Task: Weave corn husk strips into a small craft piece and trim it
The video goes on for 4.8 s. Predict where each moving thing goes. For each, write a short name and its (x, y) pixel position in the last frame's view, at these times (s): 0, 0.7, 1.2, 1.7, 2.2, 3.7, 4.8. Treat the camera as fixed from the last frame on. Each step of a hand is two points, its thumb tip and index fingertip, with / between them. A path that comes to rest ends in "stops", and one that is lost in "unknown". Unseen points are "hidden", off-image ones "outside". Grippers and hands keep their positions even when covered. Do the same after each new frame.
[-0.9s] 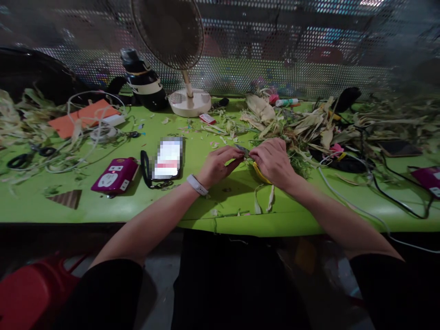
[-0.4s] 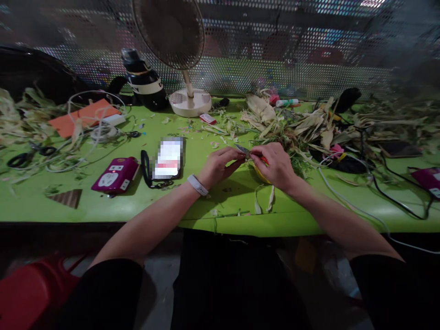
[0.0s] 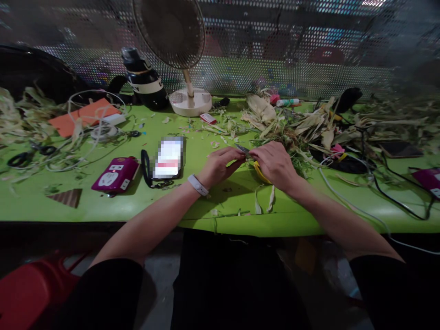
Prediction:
small woven corn husk piece: (247, 159) (248, 158) (246, 167) (245, 176) stops
left hand: (243, 161)/(244, 161) (243, 162)/(245, 161) (247, 172)/(243, 169) (245, 184)/(243, 182) (245, 186)/(246, 185) (241, 183)/(242, 183) (235, 179)/(234, 188)
right hand: (254, 156)/(248, 155) (251, 156)/(249, 158) (248, 165)/(247, 166) (251, 176)/(247, 178) (249, 177)/(248, 181) (249, 173)/(244, 175) (254, 177)/(245, 176)

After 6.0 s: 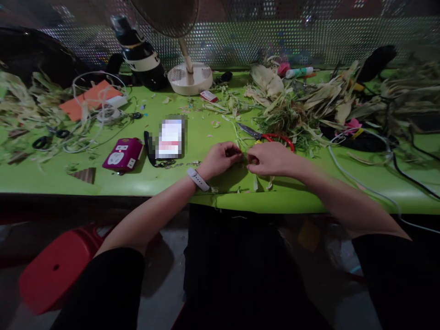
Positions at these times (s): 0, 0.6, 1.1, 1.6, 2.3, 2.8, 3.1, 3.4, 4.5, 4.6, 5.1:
left hand: (243, 157)/(241, 157) (244, 160)/(242, 163) (244, 166)/(246, 170) (241, 165)/(245, 172) (237, 162)/(239, 164) (239, 164)/(241, 165) (241, 163)/(240, 167) (239, 162)/(240, 167) (234, 160)/(232, 167) (235, 161)/(234, 168) (243, 161)/(243, 164)
right hand: (250, 167)/(253, 166) (251, 164)/(249, 166) (250, 160)/(250, 162) (253, 155)/(247, 152) (248, 159)/(245, 156) (247, 156)/(244, 154) (246, 157)/(243, 155) (245, 158)/(242, 157) (256, 151)/(255, 154) (254, 149)/(253, 151) (244, 148)/(250, 150)

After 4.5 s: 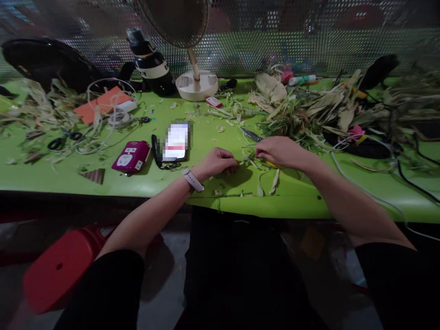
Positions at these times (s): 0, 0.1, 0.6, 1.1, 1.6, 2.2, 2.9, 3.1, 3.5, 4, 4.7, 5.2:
small woven corn husk piece: (248, 159) (248, 160) (254, 163) (251, 154) (255, 161) (251, 156) (248, 148) (249, 152) (250, 151) (247, 157) (246, 159) (244, 160)
left hand: (237, 164)/(235, 171) (239, 165)/(237, 172) (246, 165)/(247, 168) (239, 150)/(242, 148) (240, 161)/(243, 164) (240, 144)/(239, 147) (246, 152)/(242, 151) (248, 161)/(245, 158) (249, 160)/(247, 159) (247, 158)/(243, 158) (244, 157)/(242, 149) (244, 157)/(239, 150)
right hand: (259, 155)/(258, 158) (258, 154)/(257, 155) (248, 153)/(254, 154) (260, 147)/(263, 152) (259, 146)/(264, 151) (256, 141)/(261, 147) (251, 149)/(256, 151) (245, 151)/(252, 152) (252, 139)/(250, 140) (252, 157)/(247, 158) (250, 163)/(250, 163) (249, 166)/(250, 166)

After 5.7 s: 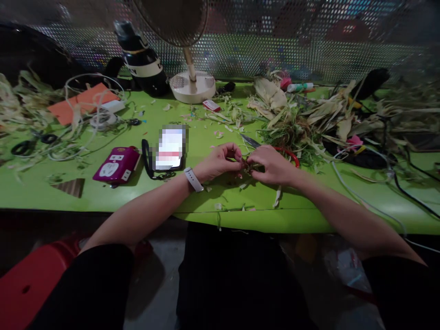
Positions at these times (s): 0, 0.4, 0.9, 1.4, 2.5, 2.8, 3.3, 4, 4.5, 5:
small woven corn husk piece: (246, 165) (246, 159) (247, 159) (252, 160) (253, 150) (257, 157) (257, 161) (252, 155) stops
left hand: (246, 168)/(238, 158) (244, 160)/(241, 158) (243, 162)/(245, 159) (244, 159)/(248, 156) (235, 142)/(232, 144) (242, 146)/(240, 148) (240, 145)/(235, 149) (255, 164)/(251, 167) (250, 155)/(248, 157) (250, 154)/(249, 156)
right hand: (250, 172)/(247, 169) (253, 161)/(247, 165) (248, 160)/(245, 161) (257, 156)/(256, 157) (266, 148)/(265, 147) (270, 146)/(267, 149) (268, 153)/(264, 152) (254, 144)/(256, 142) (254, 147)/(254, 139) (252, 152)/(257, 152)

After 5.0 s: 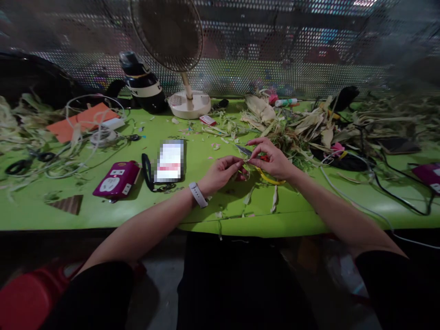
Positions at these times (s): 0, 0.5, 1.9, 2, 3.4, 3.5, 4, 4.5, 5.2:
scissors with red and yellow handles: (258, 159) (260, 160) (257, 145) (258, 145) (256, 147) stops
small woven corn husk piece: (246, 162) (231, 149) (221, 137) (221, 137) (220, 138) (220, 139) (220, 138) (221, 137) (224, 141)
left hand: (246, 163)/(245, 165) (233, 148)/(230, 153) (220, 135)/(218, 145) (221, 136)/(218, 145) (218, 134)/(218, 144) (219, 134)/(219, 145) (219, 137)/(220, 145) (219, 137)/(219, 143) (227, 145)/(223, 150)
right hand: (248, 161)/(252, 161) (274, 174)/(274, 165) (261, 157)/(267, 142) (261, 157)/(267, 142) (259, 157)/(266, 143) (258, 158)/(265, 145) (259, 157)/(267, 148) (255, 159)/(265, 144) (256, 159)/(264, 146)

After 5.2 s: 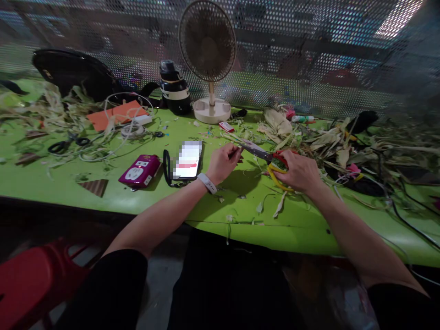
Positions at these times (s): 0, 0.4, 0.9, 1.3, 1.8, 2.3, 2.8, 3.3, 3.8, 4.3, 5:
scissors with red and yellow handles: (269, 159) (272, 156) (272, 161) (272, 168) (272, 170) (277, 158) (281, 158) (285, 156) (289, 151) (280, 152) (268, 158)
small woven corn husk piece: (242, 148) (243, 147) (231, 138) (234, 139) (237, 142) (241, 144) (260, 162) (259, 168) (261, 167) (242, 159) (237, 155)
left hand: (244, 152)/(240, 156) (244, 149)/(240, 153) (229, 136)/(228, 140) (233, 136)/(232, 141) (237, 140)/(235, 145) (238, 143)/(236, 146) (255, 162)/(253, 160) (257, 167)/(255, 165) (259, 167)/(256, 172) (243, 151)/(245, 155) (238, 148)/(238, 152)
right hand: (270, 169)/(279, 157) (272, 165)/(282, 159) (267, 176)/(277, 166) (272, 183)/(274, 175) (269, 185)/(274, 177) (270, 174)/(277, 165) (266, 168)/(279, 160) (271, 169)/(281, 158) (274, 164)/(282, 158) (268, 163)/(285, 155) (267, 167)/(281, 157)

